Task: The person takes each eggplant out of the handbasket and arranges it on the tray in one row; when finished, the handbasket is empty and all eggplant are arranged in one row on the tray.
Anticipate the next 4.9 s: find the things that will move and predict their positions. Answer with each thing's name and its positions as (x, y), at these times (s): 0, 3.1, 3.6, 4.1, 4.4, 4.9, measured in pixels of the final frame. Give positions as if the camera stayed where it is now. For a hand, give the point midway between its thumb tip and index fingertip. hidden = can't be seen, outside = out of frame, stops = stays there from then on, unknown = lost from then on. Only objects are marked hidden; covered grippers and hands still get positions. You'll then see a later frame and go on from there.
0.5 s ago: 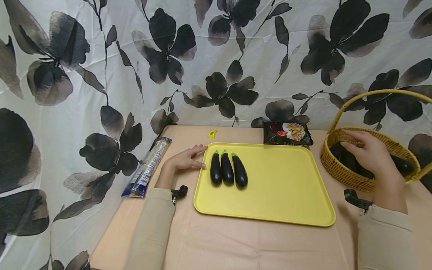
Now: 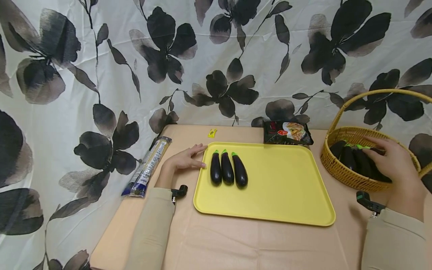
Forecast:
dark purple eggplant with green stem: (370, 161) hidden hidden (375, 153) (372, 147) (356, 138)

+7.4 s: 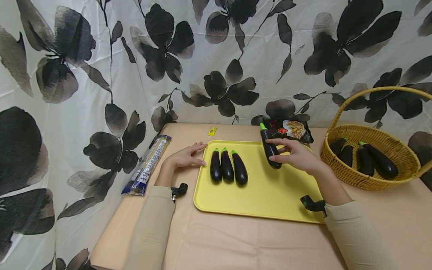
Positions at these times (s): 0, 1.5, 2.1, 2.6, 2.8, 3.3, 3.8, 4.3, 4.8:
dark purple eggplant with green stem: (270, 148) (254, 170) stops
right hand: (268, 150) (250, 170) (248, 171) (256, 158) (264, 150) (288, 136) (314, 129) (335, 129) (344, 135)

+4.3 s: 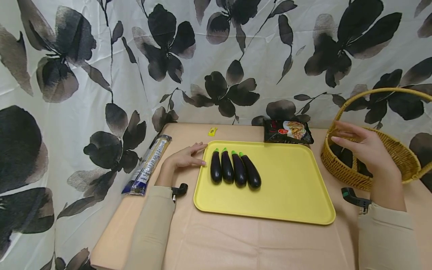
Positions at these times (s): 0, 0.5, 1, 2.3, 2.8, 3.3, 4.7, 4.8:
dark purple eggplant with green stem: (346, 157) (346, 157) (346, 157) (348, 157) (348, 155) (350, 151) (340, 139) (336, 138)
right hand: (336, 131) (345, 136) (349, 145) (346, 151) (346, 150) (351, 144) (339, 135) (336, 135)

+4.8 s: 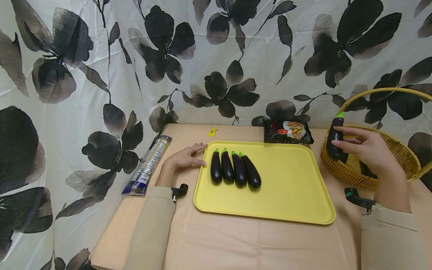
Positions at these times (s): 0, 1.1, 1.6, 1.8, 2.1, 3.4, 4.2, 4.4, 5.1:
dark purple eggplant with green stem: (335, 138) (292, 145) (279, 151) (275, 155) (271, 160) (265, 169) stops
right hand: (335, 135) (292, 142) (278, 150) (273, 153) (268, 157) (261, 167) (259, 167) (261, 163) (290, 138)

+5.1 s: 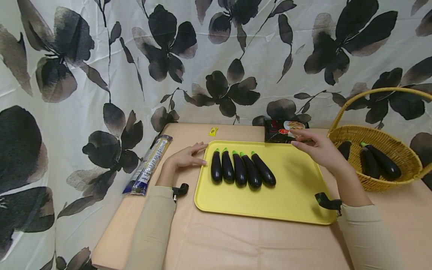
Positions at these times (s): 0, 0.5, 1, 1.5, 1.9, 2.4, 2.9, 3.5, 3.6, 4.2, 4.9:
dark purple eggplant with green stem: (344, 150) (344, 150) (344, 150) (344, 150) (344, 150) (345, 151) (344, 150) (346, 146) (346, 145) (350, 136) (342, 135)
right hand: (291, 136) (313, 130) (330, 131) (341, 137) (342, 144) (343, 147) (343, 147) (346, 142) (346, 141) (351, 136) (344, 139)

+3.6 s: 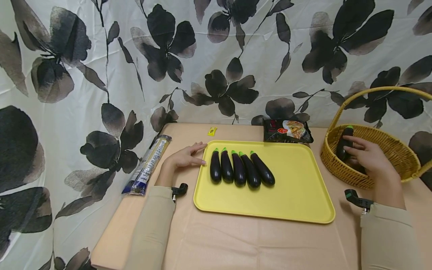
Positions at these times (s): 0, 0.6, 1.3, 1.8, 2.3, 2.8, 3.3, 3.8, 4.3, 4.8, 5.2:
dark purple eggplant with green stem: (344, 144) (348, 135) (340, 134) (319, 138) (305, 143) (294, 150) (288, 155) (281, 161) (277, 163) (275, 167) (274, 168)
right hand: (345, 140) (350, 135) (343, 138) (322, 142) (307, 146) (298, 154) (289, 159) (283, 164) (278, 166) (277, 168) (275, 169)

